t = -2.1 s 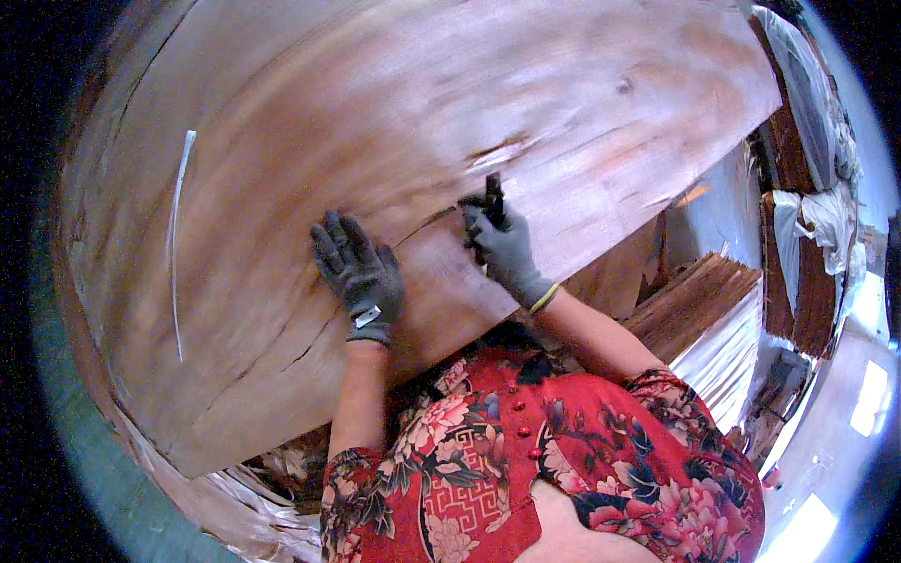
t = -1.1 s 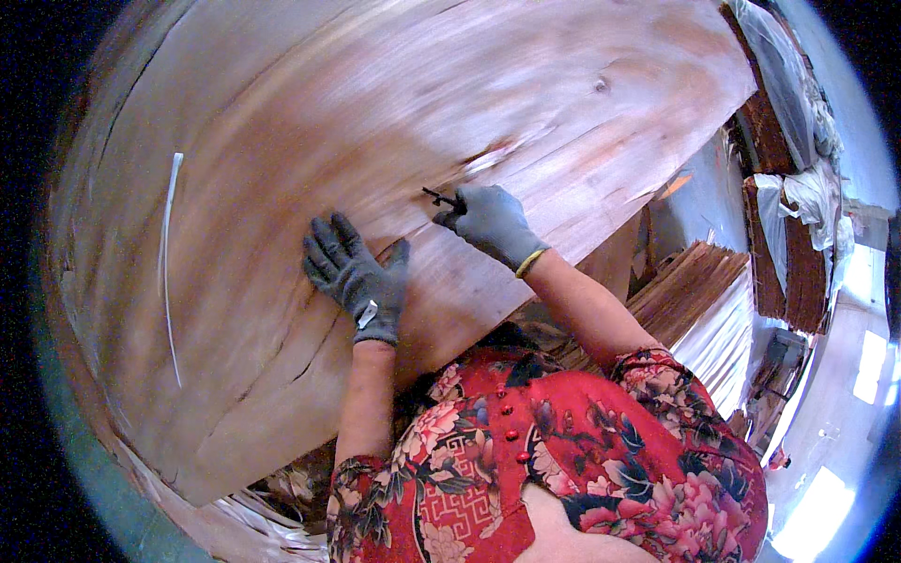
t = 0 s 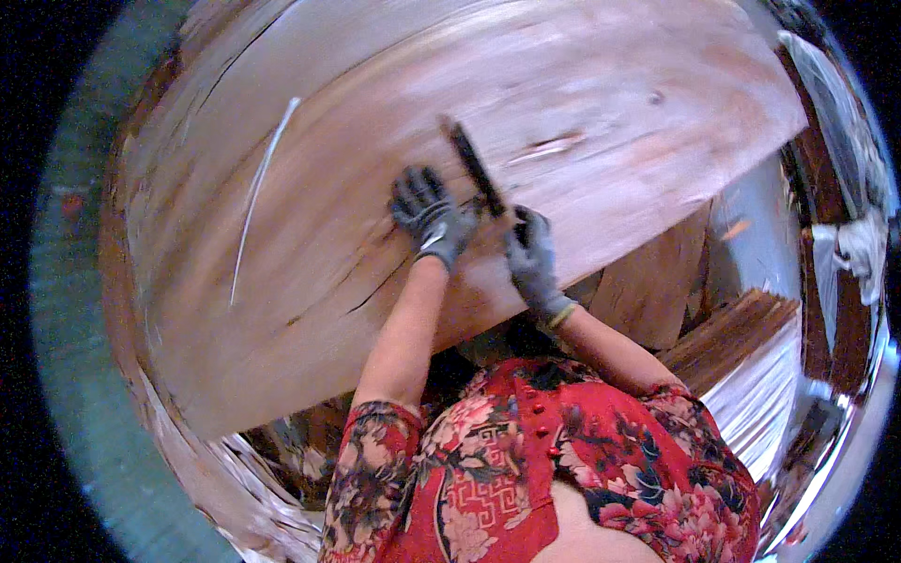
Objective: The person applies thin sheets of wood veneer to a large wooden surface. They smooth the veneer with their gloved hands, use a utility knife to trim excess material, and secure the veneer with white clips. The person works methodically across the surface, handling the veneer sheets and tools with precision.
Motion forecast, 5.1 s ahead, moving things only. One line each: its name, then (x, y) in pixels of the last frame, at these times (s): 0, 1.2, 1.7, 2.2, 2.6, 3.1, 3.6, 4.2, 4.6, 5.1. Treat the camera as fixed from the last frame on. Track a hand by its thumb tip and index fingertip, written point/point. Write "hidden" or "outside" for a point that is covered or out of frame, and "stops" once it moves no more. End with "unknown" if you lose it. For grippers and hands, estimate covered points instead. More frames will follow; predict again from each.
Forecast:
long white tape strip: (256, 190) (290, 172) (246, 199) (303, 190) (327, 284) (373, 286) (780, 357) (480, 319) (490, 324) (480, 310)
left hand: (474, 204)/(422, 168) (293, 196)/(261, 172) (311, 232)/(255, 213) (319, 225)/(289, 194) (347, 351)/(326, 317) (343, 379)/(322, 343) (365, 346)/(305, 305) (390, 307)/(374, 254) (388, 299)/(379, 256) (389, 298)/(383, 261)
right hand: (509, 232)/(517, 209) (474, 279)/(470, 263) (360, 227)/(354, 221) (369, 253)/(363, 244) (377, 192)/(339, 209) (428, 191)/(405, 185) (809, 336)/(814, 325) (491, 320)/(485, 316) (499, 330)/(486, 328) (496, 321)/(481, 321)

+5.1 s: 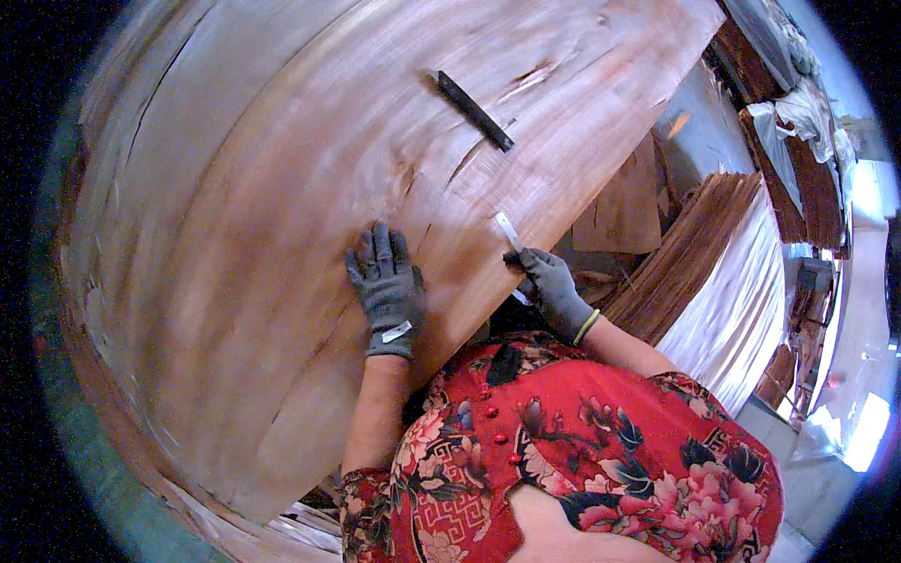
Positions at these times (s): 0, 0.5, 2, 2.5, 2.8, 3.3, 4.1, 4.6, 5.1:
long white tape strip: (514, 242) (517, 280) (436, 213) (464, 218) (483, 227) (455, 156) (480, 206) (446, 285) (367, 262)
left hand: (412, 268)/(396, 232) (412, 266)/(395, 229) (429, 254)/(413, 221) (438, 244)/(443, 210) (437, 244)/(442, 211) (432, 259)/(440, 222) (467, 193)/(476, 170) (376, 311)/(322, 281) (359, 319)/(321, 303)
right hand: (522, 252)/(508, 258) (518, 256)/(509, 266) (437, 214)/(477, 216) (473, 213)/(481, 227) (493, 226)/(490, 239) (458, 153)/(481, 179) (494, 209)/(494, 221) (457, 293)/(458, 297) (367, 266)/(398, 273)

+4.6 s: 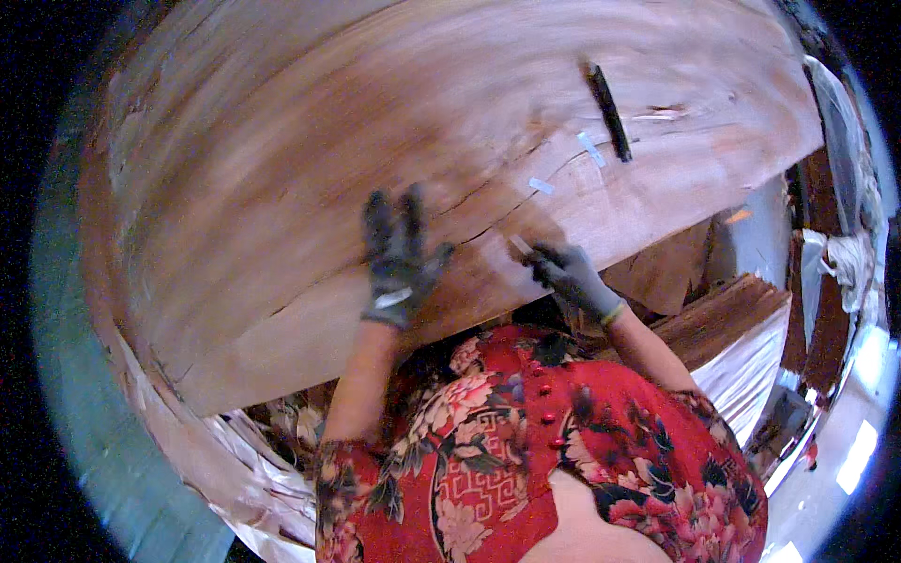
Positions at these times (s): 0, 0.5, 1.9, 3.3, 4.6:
long white tape strip: (522, 248) (466, 195) (652, 177) (592, 183) (712, 138)
left hand: (455, 241)/(430, 188) (430, 244)/(414, 209) (554, 196)/(573, 143) (560, 158)/(582, 133) (582, 152)/(608, 131)
right hand: (531, 258)/(527, 264) (468, 197)/(487, 218) (665, 186)/(652, 192) (600, 187)/(587, 199) (714, 145)/(705, 150)

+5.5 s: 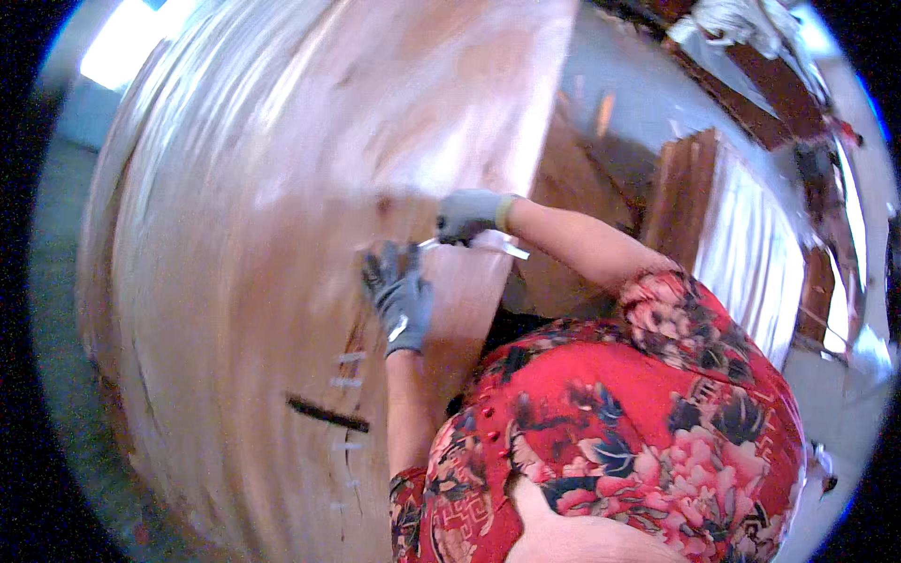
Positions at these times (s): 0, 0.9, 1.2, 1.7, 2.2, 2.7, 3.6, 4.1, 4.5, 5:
long white tape strip: (476, 243) (668, 86) outside outside outside outside outside outside outside outside
left hand: (417, 277)/(413, 241) (415, 133)/(372, 108) (433, 76)/(402, 47) (436, 60)/(401, 43) outside outside outside outside outside outside
right hand: (445, 235)/(455, 236) (669, 88)/(665, 88) outside outside outside outside outside outside outside outside

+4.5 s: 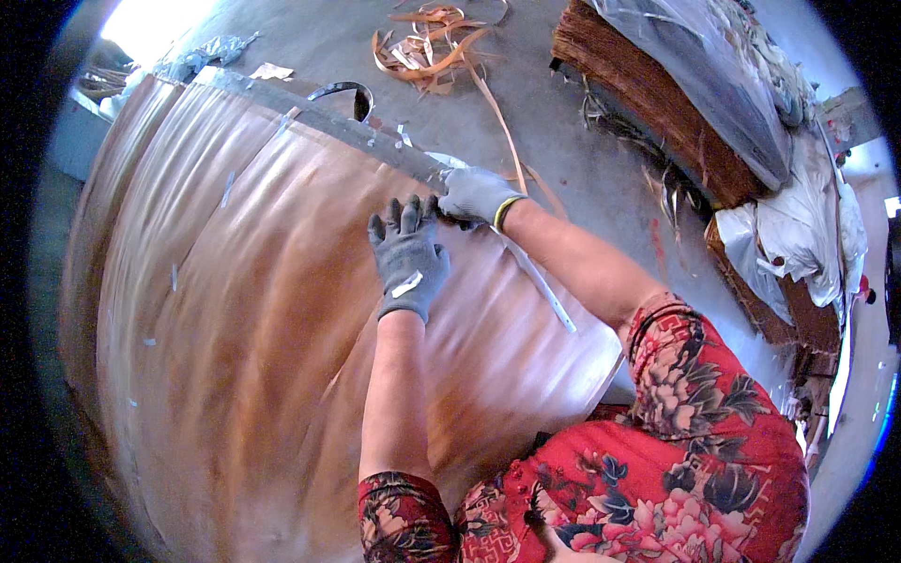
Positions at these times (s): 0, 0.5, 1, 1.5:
long white tape strip: (520, 258) (456, 305) (425, 306) (409, 294)
left hand: (432, 245)/(433, 197) (438, 265)/(443, 228) (391, 345)/(352, 317) (409, 336)/(388, 298)
right hand: (437, 201)/(453, 196) (469, 304)/(474, 309) (435, 308)/(453, 319) (403, 294)/(431, 294)

